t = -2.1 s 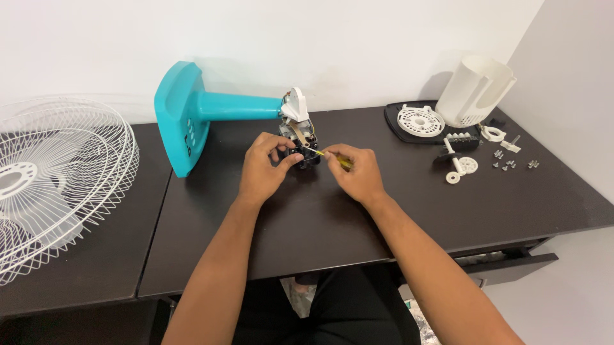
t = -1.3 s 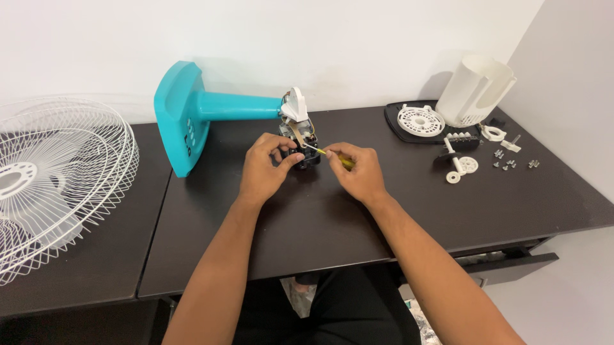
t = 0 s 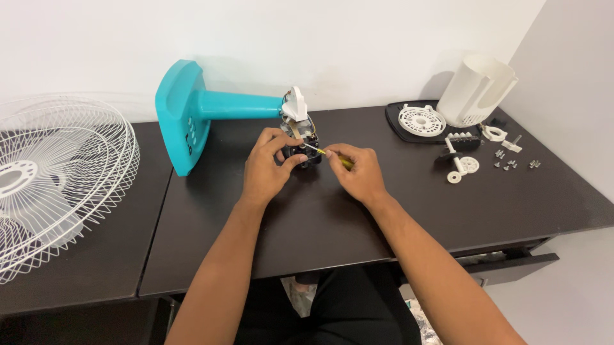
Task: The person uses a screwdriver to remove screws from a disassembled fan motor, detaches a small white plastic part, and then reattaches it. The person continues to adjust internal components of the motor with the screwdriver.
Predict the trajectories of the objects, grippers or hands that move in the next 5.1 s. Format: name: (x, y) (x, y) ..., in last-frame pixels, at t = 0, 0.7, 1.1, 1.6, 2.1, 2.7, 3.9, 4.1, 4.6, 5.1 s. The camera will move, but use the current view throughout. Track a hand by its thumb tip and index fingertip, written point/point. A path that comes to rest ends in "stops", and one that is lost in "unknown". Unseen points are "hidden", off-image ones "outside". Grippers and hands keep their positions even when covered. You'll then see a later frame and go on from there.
yellow-handled screwdriver: (332, 155) (334, 155) (334, 156) (334, 155) (341, 135) (342, 150) (334, 153) (332, 156) stops
left hand: (307, 161)/(301, 142) (309, 160)/(302, 144) (309, 159)/(303, 146) (313, 162)/(302, 146) (311, 159)/(300, 144) (297, 141)/(291, 136) (295, 143)/(270, 140) (295, 144)/(264, 136) (296, 144)/(271, 137) (299, 146)/(273, 134)
right hand: (329, 153)/(327, 150) (331, 153)/(329, 150) (331, 154)/(329, 151) (332, 152)/(331, 150) (337, 141)/(341, 135) (333, 152)/(343, 143) (322, 156)/(327, 160) (320, 157)/(325, 163) (317, 160)/(327, 170) (318, 161)/(329, 172)

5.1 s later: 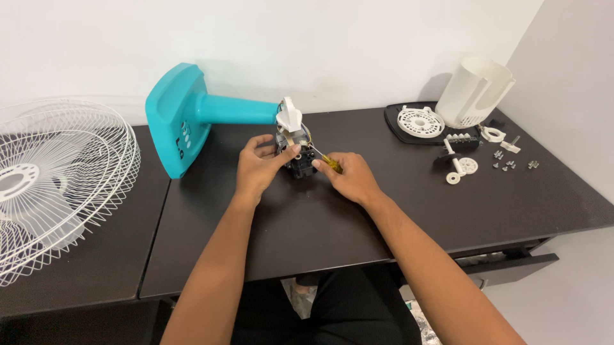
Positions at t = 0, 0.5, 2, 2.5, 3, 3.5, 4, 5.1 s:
left hand: (296, 149)/(271, 137) (297, 151)/(275, 137) (297, 154)/(277, 138) (297, 153)/(276, 145) (296, 156)/(293, 151) (296, 156)/(294, 155) stops
right hand: (315, 164)/(327, 174) (315, 164)/(326, 174) (316, 166)/(326, 175) (305, 180)/(328, 162) (304, 184)/(315, 158) (305, 177)/(319, 157) (306, 177)/(322, 149) (306, 175)/(320, 154)

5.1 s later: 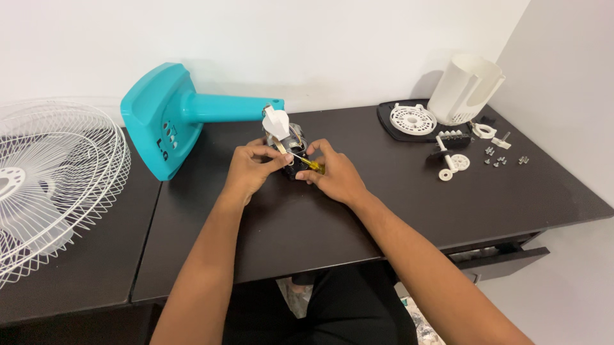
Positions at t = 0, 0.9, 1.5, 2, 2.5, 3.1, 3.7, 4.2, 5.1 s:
yellow-handled screwdriver: (310, 163) (310, 161) (312, 160) (306, 149) (313, 147) (310, 149) (313, 143) (317, 143) (328, 138)
left hand: (290, 159)/(287, 156) (287, 158)/(285, 155) (286, 152)/(286, 156) (272, 147)/(277, 151) (256, 139)/(259, 141) (260, 140)/(260, 141) (283, 144)/(275, 146) (282, 145)/(277, 147) (273, 136)/(269, 133)
right hand: (298, 175)/(311, 154) (298, 173)/(312, 156) (298, 172)/(313, 155) (310, 148)/(312, 155) (318, 142)/(320, 152) (315, 145)/(317, 153) (312, 148)/(310, 138) (313, 145)/(312, 130) (321, 138)/(322, 124)

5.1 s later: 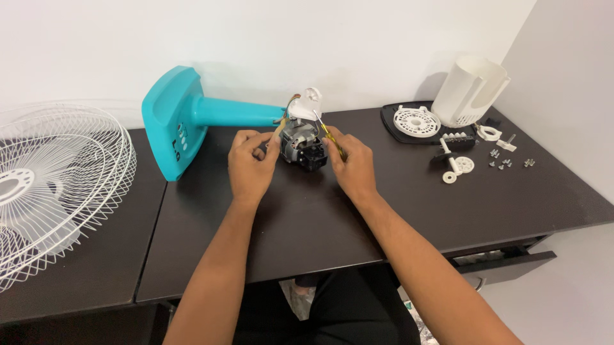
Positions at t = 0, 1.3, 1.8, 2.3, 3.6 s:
yellow-handled screwdriver: (332, 140) (338, 135) (335, 138) (332, 140) (322, 155)
left hand: (278, 138)/(274, 134) (269, 134)/(267, 132) (264, 135)/(264, 127) (287, 156)/(263, 132) (304, 161)/(284, 128)
right hand: (325, 140)/(326, 126) (334, 141)/(338, 135) (330, 143)/(334, 138) (329, 145)/(333, 138) (324, 161)/(327, 159)

